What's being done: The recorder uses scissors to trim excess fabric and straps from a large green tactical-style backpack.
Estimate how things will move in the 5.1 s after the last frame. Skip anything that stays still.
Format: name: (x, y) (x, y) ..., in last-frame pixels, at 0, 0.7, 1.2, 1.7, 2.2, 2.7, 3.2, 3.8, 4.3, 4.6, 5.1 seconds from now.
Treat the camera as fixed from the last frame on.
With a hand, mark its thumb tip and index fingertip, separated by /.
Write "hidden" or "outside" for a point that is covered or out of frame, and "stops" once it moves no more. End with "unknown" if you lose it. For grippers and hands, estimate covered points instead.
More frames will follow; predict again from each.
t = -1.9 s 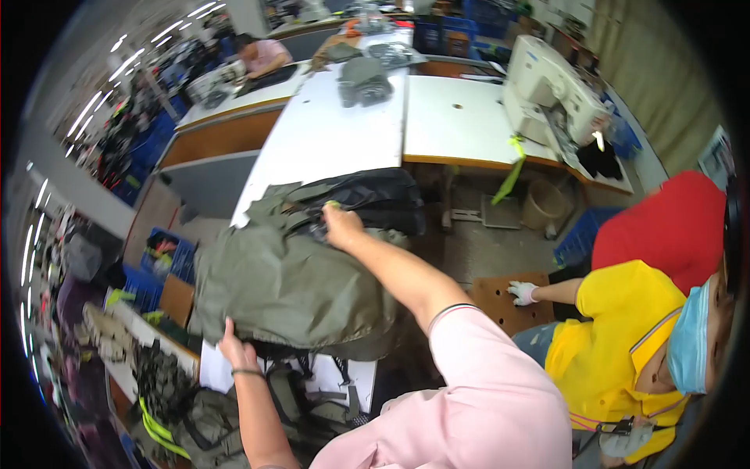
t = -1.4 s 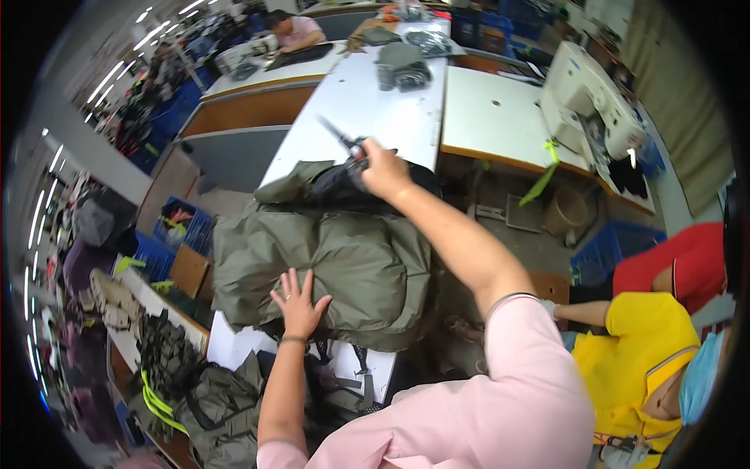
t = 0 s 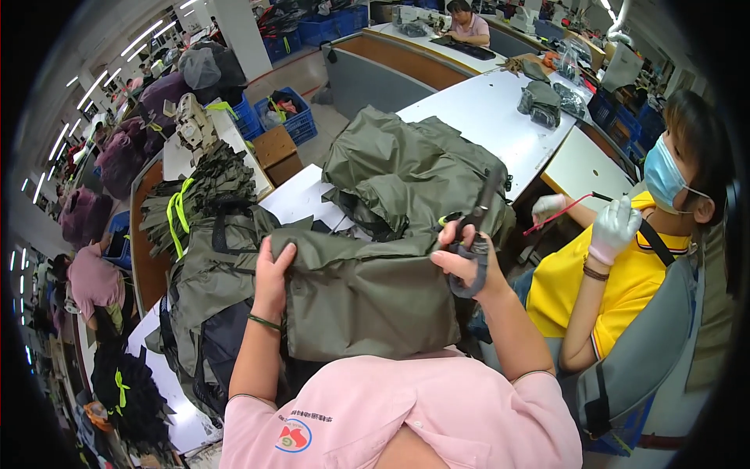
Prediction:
large black scissors with gray wrapped handles: (476, 220) (467, 260) (436, 252) (466, 224) (466, 243) (477, 287) (482, 274) (362, 224) (406, 263) (512, 327) (485, 315)
olive green backpack with black straps: (366, 295) (388, 312) (392, 314) (402, 314) (409, 322) (411, 329) (407, 326) (357, 330) (379, 328) (425, 321) (413, 340)
left hand: (287, 245)/(291, 237) (369, 264)/(369, 271) (391, 267)/(391, 274) (396, 295)/(394, 283) (405, 301)/(402, 291) (413, 323)/(412, 309) (421, 325)/(421, 312) (393, 304)/(398, 283) (405, 305)/(412, 294) (415, 308)/(413, 298) (431, 326)/(436, 316)
right hand: (434, 259)/(446, 244) (436, 281)/(450, 264) (429, 274)/(438, 250) (441, 267)/(452, 250) (443, 284)/(453, 270) (463, 303)/(477, 288) (458, 288)/(474, 282) (352, 264)/(376, 247) (405, 279)/(416, 265) (490, 341)/(513, 327) (491, 333)/(511, 307)

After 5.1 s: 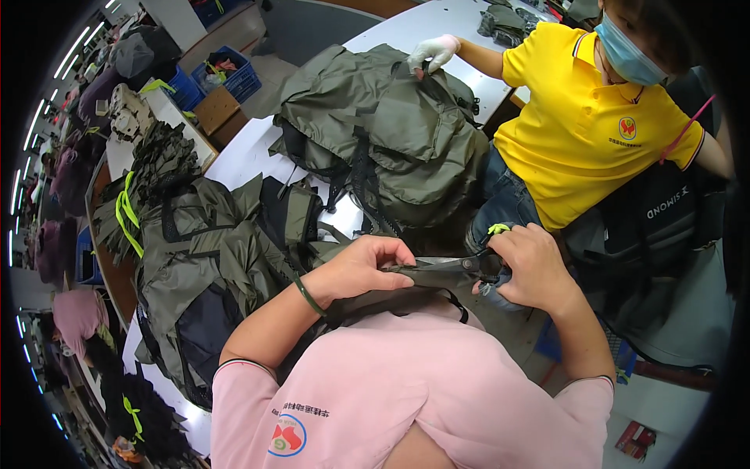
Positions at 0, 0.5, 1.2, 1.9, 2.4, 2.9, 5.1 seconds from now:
large black scissors with gray wrapped handles: (471, 265) (465, 268) (473, 261) (490, 265) (483, 274) (489, 263) (491, 218)
olive green backpack with black straps: (393, 293) (391, 293) (401, 249) (419, 252) (416, 257) (423, 256) (382, 242)
left hand: (410, 285)/(414, 272) (415, 289)/(419, 277) (397, 275)/(395, 280) (401, 275)/(399, 281) (408, 276)/(402, 278) (390, 273)/(388, 278) (338, 255)/(336, 247)
right hand: (481, 285)/(500, 253) (487, 280)/(496, 259) (462, 285)/(467, 265) (510, 274)/(519, 256) (506, 278)/(517, 262) (481, 284)/(498, 258) (465, 240)/(480, 224)

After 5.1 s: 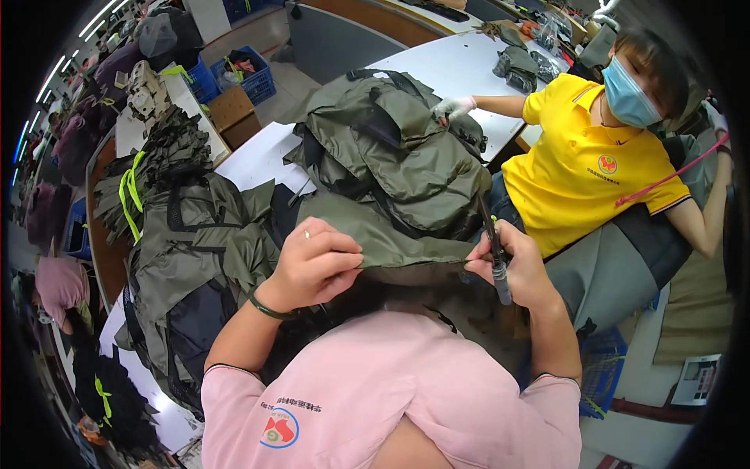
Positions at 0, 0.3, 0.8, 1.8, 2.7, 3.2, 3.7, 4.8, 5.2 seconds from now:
large black scissors with gray wrapped handles: (496, 246) (454, 260) (478, 282) (470, 297) (496, 255) (513, 263) (518, 263) (511, 271) (526, 244)
olive green backpack with black straps: (398, 258) (423, 267) (425, 272) (429, 274) (446, 278) (425, 288) (423, 298) (415, 307) (418, 305)
left hand: (356, 265)/(358, 257) (416, 294)/(414, 267) (411, 295)/(401, 289) (414, 299)/(406, 297) (429, 296)/(440, 275) (431, 277)/(448, 259) (431, 284)/(452, 267) (434, 296)/(455, 280) (436, 293)/(455, 278)
right hand: (471, 264)/(485, 250) (441, 276)/(451, 260) (496, 288)/(505, 266) (494, 298)/(497, 281) (472, 299)/(482, 281) (522, 271)/(542, 253) (545, 256)/(555, 249) (539, 258)/(549, 255) (515, 267)/(530, 246)

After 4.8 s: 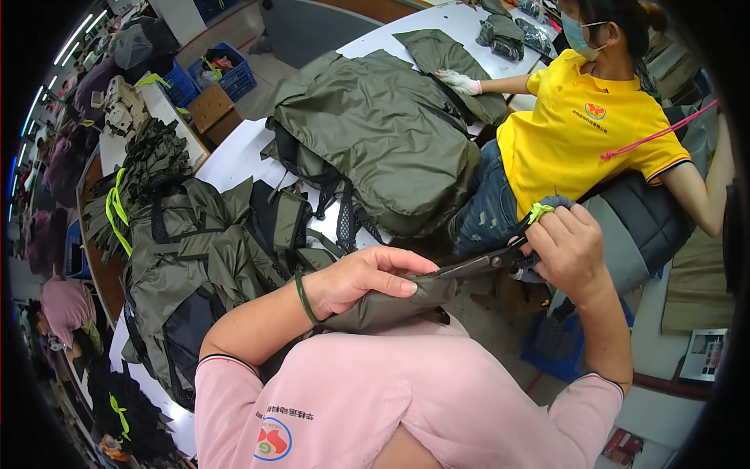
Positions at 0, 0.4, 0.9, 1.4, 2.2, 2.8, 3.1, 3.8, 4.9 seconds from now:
large black scissors with gray wrapped handles: (499, 259) (513, 229) (515, 207) (526, 212) (457, 265) (450, 272) (453, 275) (464, 268) (425, 262)
olive green backpack with black straps: (393, 305) (397, 302) (403, 269) (402, 268) (394, 296) stops
left hand: (412, 292)/(436, 272) (415, 289)/(436, 269) (357, 271)/(358, 262) (352, 268)/(345, 265) (369, 301)/(390, 282) (367, 299)/(386, 280) (369, 302)/(389, 283) (371, 302)/(391, 282) (387, 301)/(378, 280)
right hand: (531, 243)/(541, 240) (503, 255)/(518, 232) (486, 243)/(498, 229) (501, 243)/(514, 230) (491, 274)/(485, 247) (480, 279)/(483, 257) (483, 283)/(487, 263) (486, 280)/(494, 261) (420, 292)/(426, 270)

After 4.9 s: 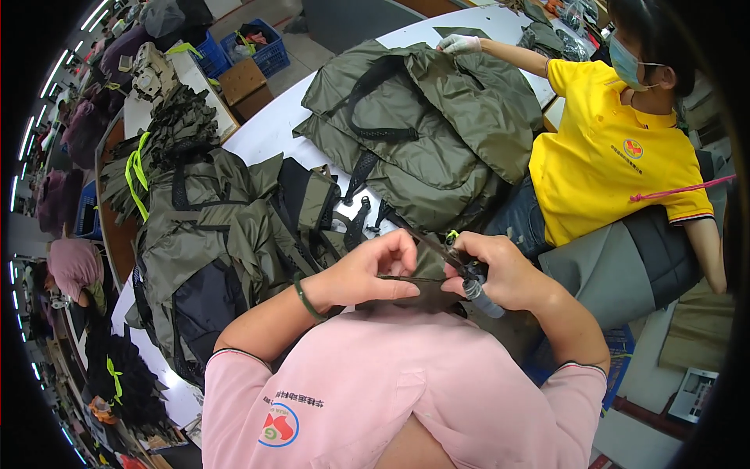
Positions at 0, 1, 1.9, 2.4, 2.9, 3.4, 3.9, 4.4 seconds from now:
large black scissors with gray wrapped handles: (457, 260) (477, 268) (497, 259) (502, 259) (494, 268) (492, 270) (485, 274) (495, 263)
olive green backpack with black straps: (422, 295) (425, 275) (438, 270) (438, 249) (439, 255) (436, 260) (433, 261) (434, 266)
left hand: (415, 295)/(409, 273) (406, 282)/(393, 262) (410, 274)/(390, 273) (390, 283)/(397, 288) (389, 291)/(397, 296) (386, 292)/(395, 299) (385, 296)/(395, 301) (398, 290)/(394, 297)
right hand: (448, 290)/(458, 268) (459, 295)/(468, 273) (521, 263)/(531, 246) (525, 263)/(538, 249) (523, 257)/(533, 247) (521, 258)/(533, 247) (512, 261)/(524, 251) (491, 278)/(505, 249)

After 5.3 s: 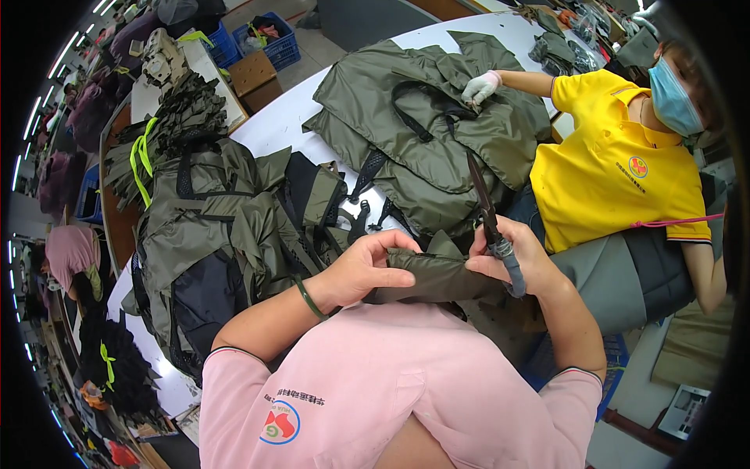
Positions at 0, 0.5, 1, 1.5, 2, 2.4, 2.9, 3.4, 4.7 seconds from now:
large black scissors with gray wrapped handles: (490, 223) (477, 251) (474, 260) (585, 211) (495, 204) (453, 181) (466, 196) (432, 204) (479, 198)
olive green backpack with black straps: (436, 277) (435, 279) (434, 282) (457, 179) (414, 129) (408, 119) stops
olive green backpack with black panels: (213, 234) (213, 234) (213, 234) (213, 234) (213, 234) (213, 234) (213, 234) (201, 260) (361, 224)
left hand: (409, 264)/(417, 255) (413, 273)/(419, 249) (415, 278)/(421, 253) (415, 95)/(415, 75) (330, 115)/(324, 107) (387, 147)/(385, 114) (205, 185)/(199, 186) (247, 205)/(243, 191) (369, 224)/(359, 205)
right hand: (469, 268)/(483, 252) (502, 258)/(513, 239) (501, 260)/(516, 253) (549, 213)/(576, 208) (477, 210)/(496, 207) (432, 198)/(444, 195) (448, 206)/(458, 206) (416, 225)/(426, 219) (434, 224)/(448, 210)

